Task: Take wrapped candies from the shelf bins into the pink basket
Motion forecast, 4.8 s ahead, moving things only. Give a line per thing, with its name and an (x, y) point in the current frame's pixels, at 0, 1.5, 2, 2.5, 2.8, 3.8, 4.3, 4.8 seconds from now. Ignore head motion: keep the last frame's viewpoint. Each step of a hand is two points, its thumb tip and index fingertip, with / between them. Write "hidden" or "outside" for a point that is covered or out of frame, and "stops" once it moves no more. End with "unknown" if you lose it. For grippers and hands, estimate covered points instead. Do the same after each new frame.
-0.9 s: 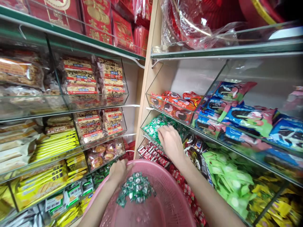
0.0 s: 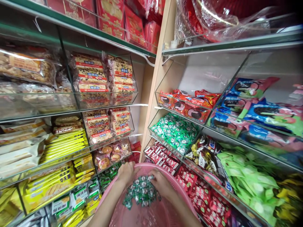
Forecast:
pink plastic basket: (144, 203) (142, 197) (144, 195) (144, 200) (143, 200) (144, 192) (143, 196) (142, 196)
green wrapped candy: hidden hidden hidden (166, 126) (145, 160) hidden hidden hidden
green wrapped candy: hidden hidden hidden hidden hidden hidden (176, 127) (143, 168)
left hand: (140, 165)/(134, 168) (138, 167)/(133, 168) (135, 165)/(131, 167) (135, 161)/(130, 165) stops
right hand: (153, 180)/(148, 178) (149, 181)/(149, 174) (169, 135)/(167, 134) (169, 129)/(169, 131) (148, 160)/(146, 163) (183, 133)/(178, 133) (182, 133)/(179, 134) (145, 167)/(142, 171)

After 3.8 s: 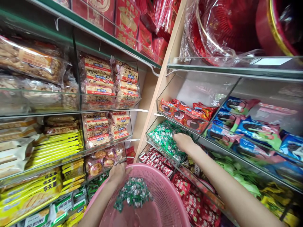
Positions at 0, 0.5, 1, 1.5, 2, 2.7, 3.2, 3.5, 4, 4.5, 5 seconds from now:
pink plastic basket: (139, 202) (138, 206) (137, 206) (135, 206) (138, 204) (137, 208) (135, 208) (136, 209) (137, 206) (137, 205) (137, 212)
green wrapped candy: hidden (174, 135) (139, 176) hidden hidden hidden hidden hidden hidden hidden hidden
green wrapped candy: hidden hidden hidden hidden (171, 138) (144, 159) (135, 183) hidden hidden hidden hidden
right hand: (180, 141)/(176, 141) (181, 141)/(177, 142) (141, 175)/(138, 178) (142, 180)/(137, 180) (175, 143)/(173, 142) (148, 160)/(145, 160) (137, 182)/(134, 183) (136, 186)/(134, 186) (136, 178)/(135, 178) (168, 146)/(170, 141) (172, 147)/(173, 145)

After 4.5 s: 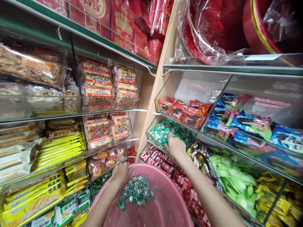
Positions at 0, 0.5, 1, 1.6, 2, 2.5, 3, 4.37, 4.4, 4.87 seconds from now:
pink plastic basket: (141, 202) (141, 209) (139, 205) (139, 202) (140, 199) (139, 201) (138, 201) (139, 187) (139, 187) (140, 193)
green wrapped candy: hidden (171, 143) (140, 178) hidden hidden hidden hidden hidden hidden hidden
green wrapped candy: hidden hidden hidden hidden hidden (145, 152) (145, 181) hidden hidden hidden
right hand: (167, 143)/(170, 138) (172, 144)/(172, 142) (141, 182)/(140, 179) (154, 148)/(151, 145) (169, 146)/(170, 144) (149, 150)/(145, 153) (145, 180)/(145, 182) (166, 143)/(166, 139) (166, 143)/(166, 139) (171, 138)/(170, 132)

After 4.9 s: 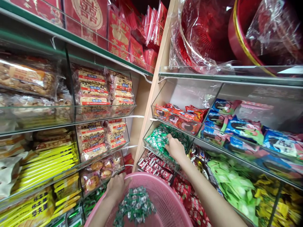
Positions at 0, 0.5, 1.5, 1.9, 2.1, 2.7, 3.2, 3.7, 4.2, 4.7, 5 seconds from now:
pink plastic basket: (139, 207) (138, 213) (140, 224) outside outside (142, 220) (139, 215) (141, 219) (140, 220) (138, 221) (139, 218)
green wrapped candy: hidden (170, 138) (148, 199) (148, 198) (148, 199) hidden hidden hidden hidden hidden hidden
green wrapped candy: hidden hidden hidden hidden hidden hidden hidden (165, 143) (139, 176) hidden hidden
left hand: (130, 177)/(125, 179) (130, 178)/(125, 180) (135, 179)/(129, 181) (134, 181)/(129, 183) (134, 181)/(129, 183) (135, 178)/(130, 181) (130, 178)/(126, 180) (131, 176)/(126, 178) stops
right hand: (169, 144)/(167, 138) (172, 141)/(170, 135) (149, 204)/(148, 198) (150, 201)/(150, 199) (150, 201)/(149, 199) (151, 175)/(151, 174) (165, 150)/(163, 144) (167, 146)/(164, 141) (141, 177)/(139, 177) (138, 186)/(134, 186) (141, 172)/(138, 173)

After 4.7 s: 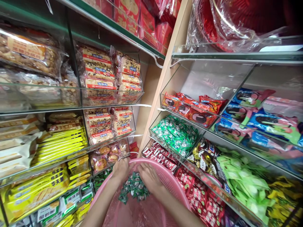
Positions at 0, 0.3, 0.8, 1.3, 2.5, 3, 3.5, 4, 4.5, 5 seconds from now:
green wrapped candy: hidden hidden hidden (168, 129) (145, 183) (147, 182) hidden hidden hidden hidden
green wrapped candy: hidden hidden hidden hidden hidden hidden hidden hidden (172, 140) (146, 162)
left hand: (135, 161)/(129, 165) (135, 160)/(130, 163) (135, 160)/(130, 163) (134, 161)/(129, 163) (138, 164)/(133, 165) (139, 165)/(134, 165) (139, 165)/(134, 166) (135, 162)/(131, 164) stops
right hand: (142, 171)/(138, 171) (146, 160)/(142, 160) (168, 134)/(165, 129) (169, 133)/(166, 126) (148, 186)/(143, 184) (150, 186)/(145, 184) (150, 186)/(147, 182) (167, 142)/(165, 142) (175, 145)/(169, 140) (151, 162)/(147, 164)

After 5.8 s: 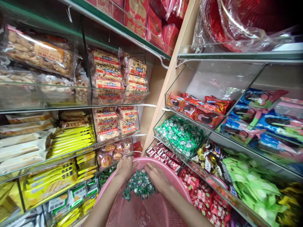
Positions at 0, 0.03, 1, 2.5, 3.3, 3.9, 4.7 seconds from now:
pink plastic basket: (144, 200) (145, 200) (144, 193) (146, 201) (147, 196) (146, 197) (145, 197)
green wrapped candy: hidden hidden hidden hidden hidden (177, 134) (153, 172)

